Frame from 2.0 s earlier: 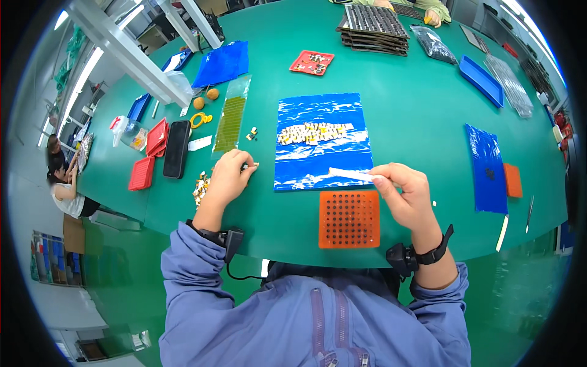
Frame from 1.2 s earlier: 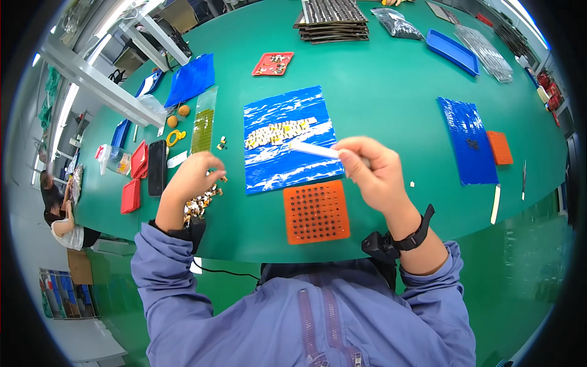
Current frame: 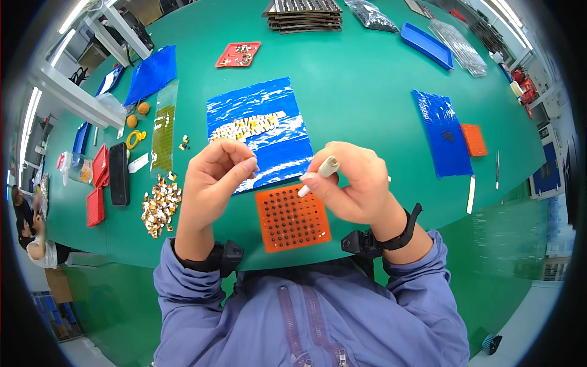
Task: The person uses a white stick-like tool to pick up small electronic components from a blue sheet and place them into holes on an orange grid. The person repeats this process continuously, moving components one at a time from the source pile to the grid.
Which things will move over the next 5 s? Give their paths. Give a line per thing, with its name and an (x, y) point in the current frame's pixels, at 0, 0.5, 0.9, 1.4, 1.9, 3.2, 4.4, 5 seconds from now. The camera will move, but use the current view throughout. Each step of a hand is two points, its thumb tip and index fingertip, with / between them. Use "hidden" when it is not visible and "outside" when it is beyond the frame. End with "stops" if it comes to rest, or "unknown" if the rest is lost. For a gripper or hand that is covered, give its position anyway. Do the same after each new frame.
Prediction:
white stick tool with beige end: (317, 178) (309, 182) (311, 181) (306, 183) (304, 186) (317, 171) (335, 156) (333, 155)
small white and gold electronic component: (255, 166) (254, 163) (251, 189) (257, 202) (258, 203) (254, 177) hidden hidden
left hand: (252, 162)/(251, 159) (247, 160)/(247, 159) (243, 187)/(240, 181) (250, 199)/(248, 193) (254, 201)/(249, 195) (251, 175)/(247, 174) (202, 175)/(199, 170) (242, 141)/(236, 136)
right hand: (305, 179)/(319, 174) (299, 183)/(310, 178) (327, 184)/(328, 170) (321, 182)/(319, 172) (317, 183)/(317, 176) (317, 179)/(321, 170) (326, 155)/(332, 154) (323, 152)/(335, 156)

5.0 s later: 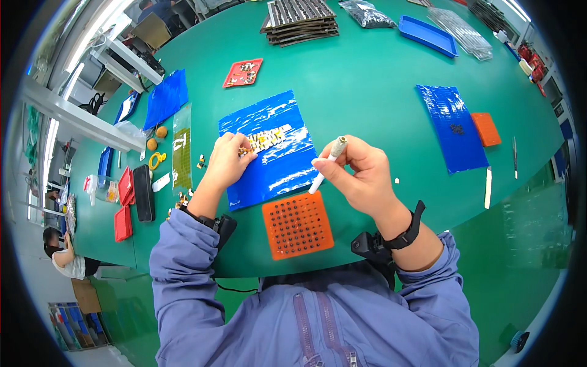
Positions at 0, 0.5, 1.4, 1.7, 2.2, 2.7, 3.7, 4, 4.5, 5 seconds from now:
white stick tool with beige end: (327, 164) (328, 169) (298, 195) (297, 197) (297, 200) (296, 200) (299, 199) (303, 193) (328, 163) (325, 164)
small white and gold electronic component: (251, 151) (252, 183) (257, 213) (257, 213) (259, 217) (258, 217) (277, 194) (277, 191) hidden hidden
left hand: (253, 156)/(247, 152) (249, 180)/(244, 177) (252, 210)/(249, 207) (252, 210)/(249, 209) (255, 216)/(252, 212) (255, 214)/(252, 211) (273, 191)/(270, 189) (273, 190)/(272, 188) (207, 196)/(204, 190) (249, 156)/(244, 150)
right hand: (317, 163)/(330, 165) (323, 178)/(324, 168) (309, 192)/(306, 186) (309, 196)/(309, 188) (309, 195)/(309, 189) (309, 197)/(307, 189) (287, 211)/(298, 200) (294, 199)/(306, 192) (325, 150)/(326, 154) (321, 151)/(323, 156)

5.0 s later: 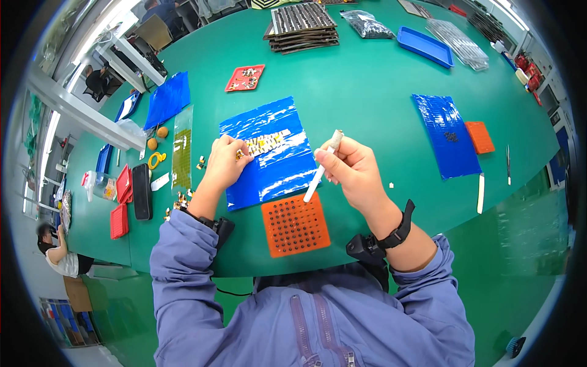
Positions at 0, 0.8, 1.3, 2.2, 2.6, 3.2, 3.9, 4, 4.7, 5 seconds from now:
white stick tool with beige end: (323, 166) (301, 188) (299, 190) (297, 196) (297, 198) (305, 188) (306, 181) (313, 175) (332, 154) (329, 158)
small white and gold electronic component: (249, 154) (255, 204) (258, 205) (259, 209) (260, 211) (259, 195) (263, 181) (257, 177) hidden hidden
left hand: (249, 159)/(244, 153) (248, 202)/(248, 198) (253, 202)/(251, 201) (254, 207)/(252, 205) (256, 208)/(253, 207) (256, 194)/(252, 194) (260, 180)/(259, 177) (252, 178)/(251, 176) (278, 146)/(273, 141) (280, 143)/(276, 138)
right hand: (320, 154)/(321, 159) (313, 190)/(309, 180) (311, 186)/(308, 182) (309, 196)/(310, 188) (309, 194)/(309, 188) (312, 190)/(314, 183) (298, 186)/(307, 182) (303, 180)/(312, 177) (327, 146)/(331, 152) (324, 151)/(327, 156)

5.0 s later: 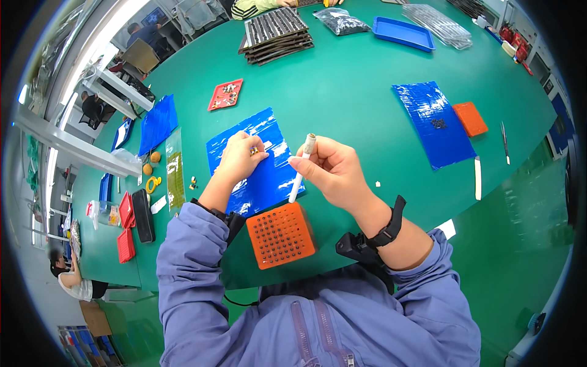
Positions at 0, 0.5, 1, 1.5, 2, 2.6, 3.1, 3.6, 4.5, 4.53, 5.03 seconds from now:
white stick tool with beige end: (302, 168) (295, 177) (279, 198) (278, 201) (278, 206) (278, 208) (277, 211) (278, 189) (292, 213) (289, 215) (280, 215)
small white and gold electronic component: (263, 151) (247, 196) (234, 218) (239, 221) (243, 222) (244, 225) (243, 227) (229, 211) hidden hidden hidden
left hand: (265, 155)/(260, 151) (245, 194)/(244, 191) (228, 214)/(229, 213) (232, 219)/(234, 217) (236, 220)/(235, 219) (238, 223)/(236, 220) (238, 225)/(237, 222) (225, 206)/(221, 204) outside outside outside
right hand: (295, 161)/(300, 166) (293, 176)/(300, 174) (292, 199)/(288, 190) (291, 199)/(287, 192) (288, 201)/(286, 195) (286, 205)/(285, 200) (286, 208)/(285, 205) (286, 187)/(285, 187) (285, 208)/(289, 204) (282, 210)/(286, 207) (271, 214)/(278, 210)

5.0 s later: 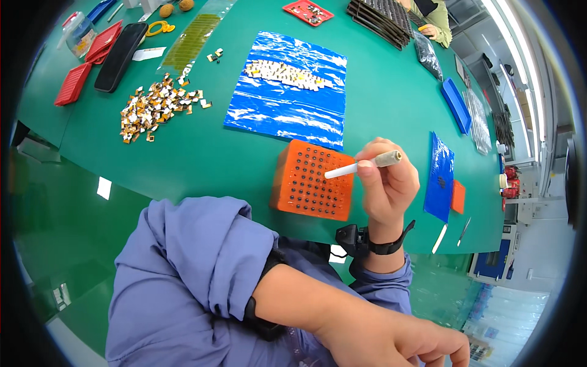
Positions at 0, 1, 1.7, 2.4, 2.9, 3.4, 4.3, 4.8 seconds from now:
white stick tool with beige end: (362, 165) (395, 160) (398, 161) (397, 160) (397, 160) (398, 160) (399, 145) (399, 148)
left hand: outside outside outside outside outside outside (359, 202)/(375, 174) outside
right hand: (352, 157)/(361, 159) (413, 156)/(407, 148) (415, 157)/(408, 149) unknown

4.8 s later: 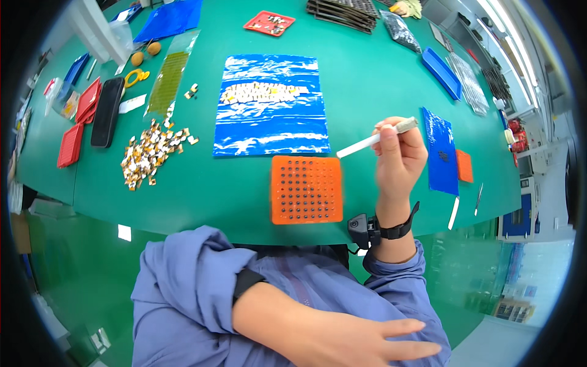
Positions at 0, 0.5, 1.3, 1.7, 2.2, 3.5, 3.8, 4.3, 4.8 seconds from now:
white stick tool with beige end: (377, 138) (378, 137) (377, 133) (379, 135) (361, 133) (331, 151) (331, 154) (327, 155) (325, 158)
small white and gold electronic component: hidden hidden (287, 97) (282, 106) (275, 122) (280, 153) (282, 158) stops
left hand: outside (327, 233)/(346, 222) (287, 99)/(283, 93) (276, 101)/(269, 101) (270, 116)/(267, 119) (272, 147)/(271, 144) (277, 153)/(273, 149) stops
right hand: (382, 127)/(380, 124) (377, 129)/(378, 133) (373, 124)/(375, 128) (377, 127)/(378, 126) (366, 133)/(365, 129) (347, 156)/(346, 145) (347, 156)/(344, 149) (341, 153)/(339, 149) (338, 159)/(338, 151)

